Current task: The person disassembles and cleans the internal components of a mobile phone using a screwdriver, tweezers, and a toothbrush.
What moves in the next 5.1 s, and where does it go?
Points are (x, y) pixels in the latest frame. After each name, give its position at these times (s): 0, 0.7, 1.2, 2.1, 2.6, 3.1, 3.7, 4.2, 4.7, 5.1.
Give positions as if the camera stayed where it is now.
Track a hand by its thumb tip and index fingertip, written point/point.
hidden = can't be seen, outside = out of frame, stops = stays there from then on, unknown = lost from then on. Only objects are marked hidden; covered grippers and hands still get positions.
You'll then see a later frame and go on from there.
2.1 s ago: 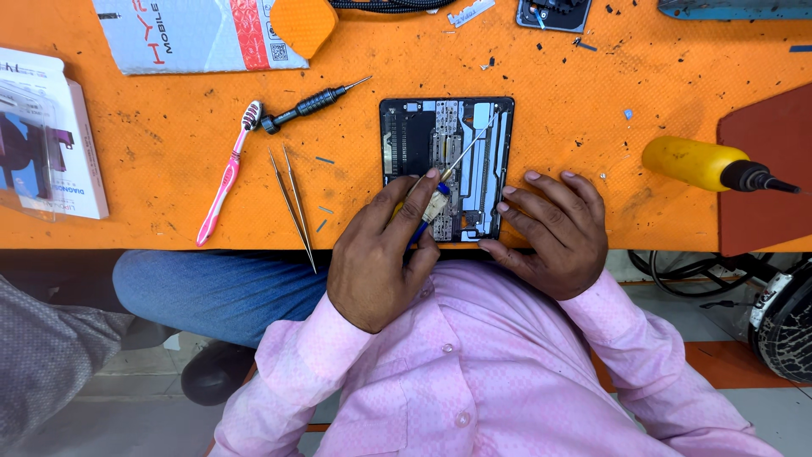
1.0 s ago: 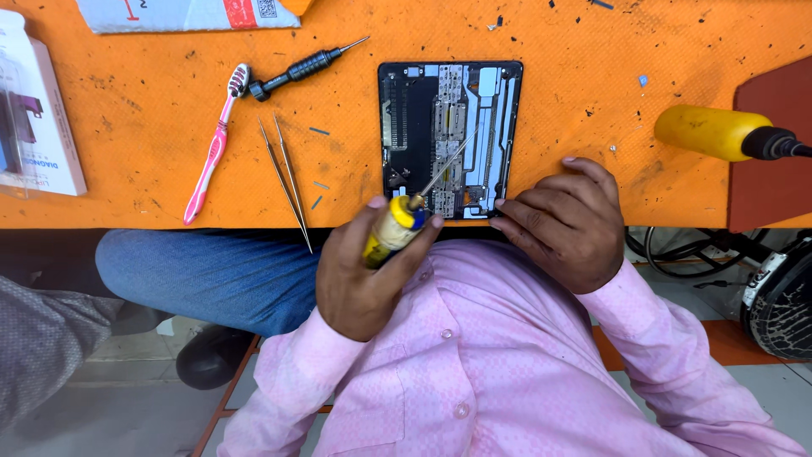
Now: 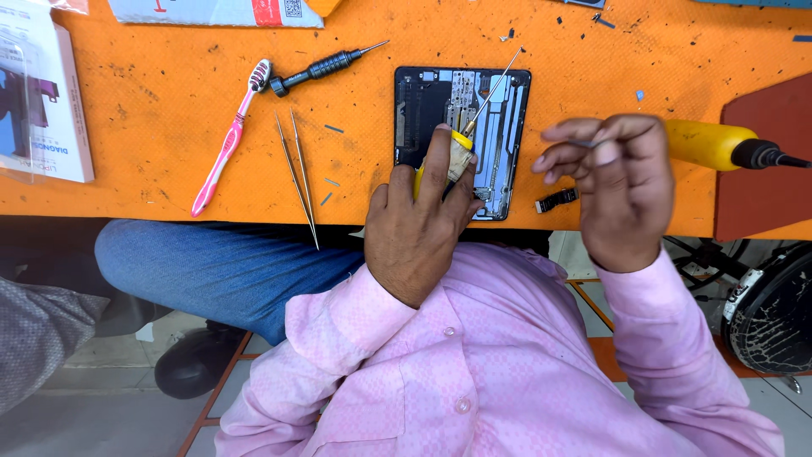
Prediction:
yellow and blue electric screwdriver: (448, 161) (446, 164) (450, 163) (450, 182) (453, 175) (454, 174) (455, 176) (457, 176) (355, 189) (334, 207)
thin black adhesive strip: (571, 143) (559, 81) (750, 25) (620, 32) stops
left hand: (475, 206)/(469, 165) (472, 203)/(466, 167) (474, 203)/(470, 165) (444, 211)/(448, 146) (447, 206)/(449, 139) (448, 207)/(448, 138) (450, 204)/(447, 141) (450, 205)/(447, 140) (376, 203)/(335, 156) (358, 214)/(315, 174)
right hand: (600, 147)/(601, 141) (597, 109)/(613, 113) (740, 77)/(731, 79) (538, 106)/(573, 62) (508, 107)/(536, 72) (510, 107)/(535, 71) (507, 102)/(534, 69) (504, 101)/(526, 62) (530, 99)/(540, 76) (517, 89)/(523, 87)

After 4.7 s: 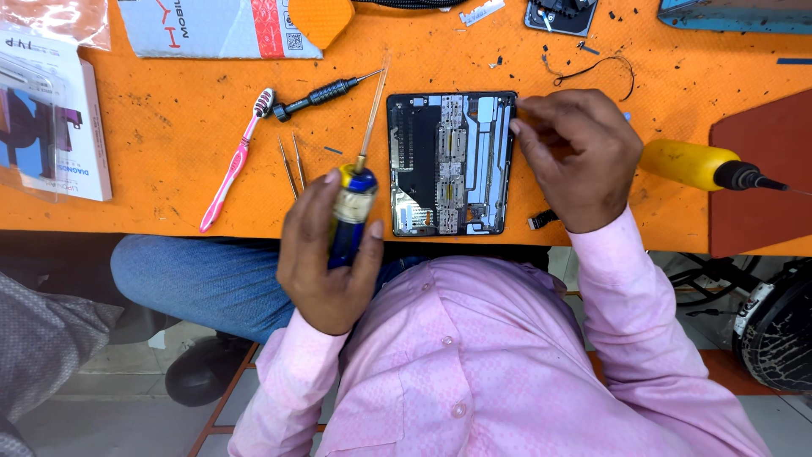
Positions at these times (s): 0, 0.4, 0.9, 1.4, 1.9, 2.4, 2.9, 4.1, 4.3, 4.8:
yellow and blue electric screwdriver: (351, 211) (338, 224) (339, 207) (343, 171) (340, 154) (338, 162) stops
small black flex cable: (546, 218) (546, 218) (546, 218) (546, 218) (546, 218) (546, 218) (546, 218) (540, 218) (587, 146) (591, 98)
left hand: (373, 222)/(333, 179) (356, 231)/(315, 194) (351, 218)/(326, 184) (356, 192)/(339, 152) (358, 169)/(333, 126) (404, 216)/(384, 182) (393, 236)/(376, 204) (365, 222)/(339, 193) (360, 211)/(330, 180) (356, 175)/(324, 135)
right hand: (521, 123)/(529, 102) (509, 114)/(514, 112) (552, 113)/(552, 114) (576, 130)/(567, 151) (562, 143)/(552, 158) (577, 107)/(585, 127) (570, 189)/(568, 177) (539, 222)/(547, 204) (562, 176)/(575, 153) (424, 257)/(445, 163)

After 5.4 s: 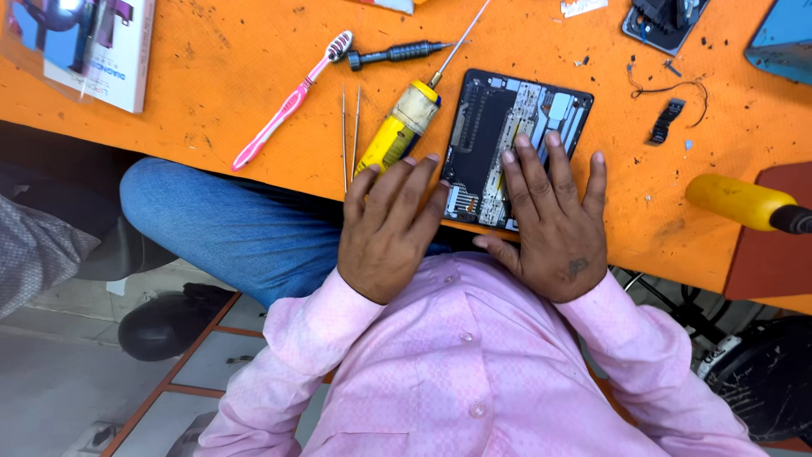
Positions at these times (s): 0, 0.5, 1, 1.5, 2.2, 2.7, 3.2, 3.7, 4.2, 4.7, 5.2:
yellow and blue electric screwdriver: (402, 127) (402, 127) (413, 117) (413, 224) (435, 262) (436, 262) (433, 266) (431, 266) (406, 250) (386, 184) (346, 135)
left hand: (433, 214)/(440, 184) (446, 206)/(466, 170) (432, 158)/(420, 99) (426, 238)/(422, 176) (436, 275)/(451, 219) (436, 276)/(452, 219) (433, 283)/(450, 226) (428, 282)/(445, 228) (412, 262)/(410, 209) (398, 197)/(382, 143) (349, 160)/(323, 107)
right hand: (472, 243)/(510, 159) (487, 241)/(510, 175) (493, 246)/(513, 195) (508, 224)/(529, 205) (498, 198)/(534, 178) (498, 196)/(534, 176) (500, 208)/(532, 166) (495, 205)/(532, 166) (495, 234)/(515, 183) (463, 204)/(518, 107) (470, 214)/(523, 122)

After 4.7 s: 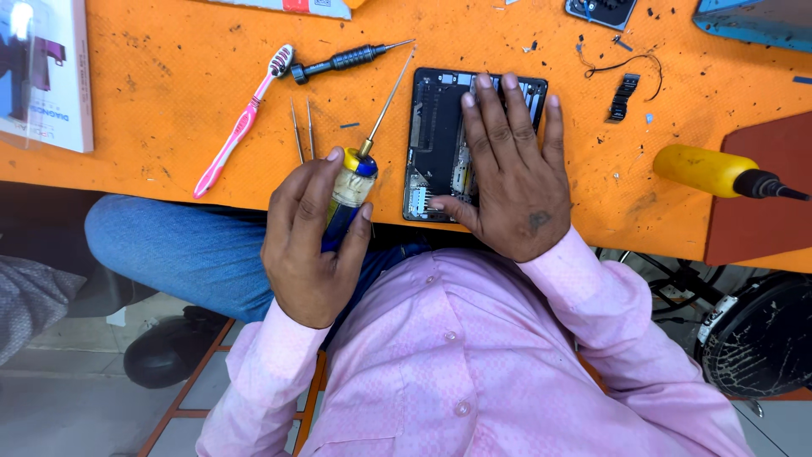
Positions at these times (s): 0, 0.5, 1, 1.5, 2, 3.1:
yellow and blue electric screwdriver: (346, 196) (300, 151) (184, 88) (191, 100) stops
pink and white toothbrush: (245, 121) (245, 121) (245, 121) (268, 131) (429, 143) (379, 80)
left hand: (361, 207)/(333, 157) (308, 175)/(268, 128) (225, 118)/(182, 85) (279, 148)/(264, 126) (406, 178)/(444, 139) (395, 124)/(429, 92)
right hand: (429, 206)/(473, 104) (438, 216)/(479, 119) (483, 215)/(497, 187) (425, 250)/(431, 192) (476, 240)/(490, 209) (482, 233)/(489, 210)

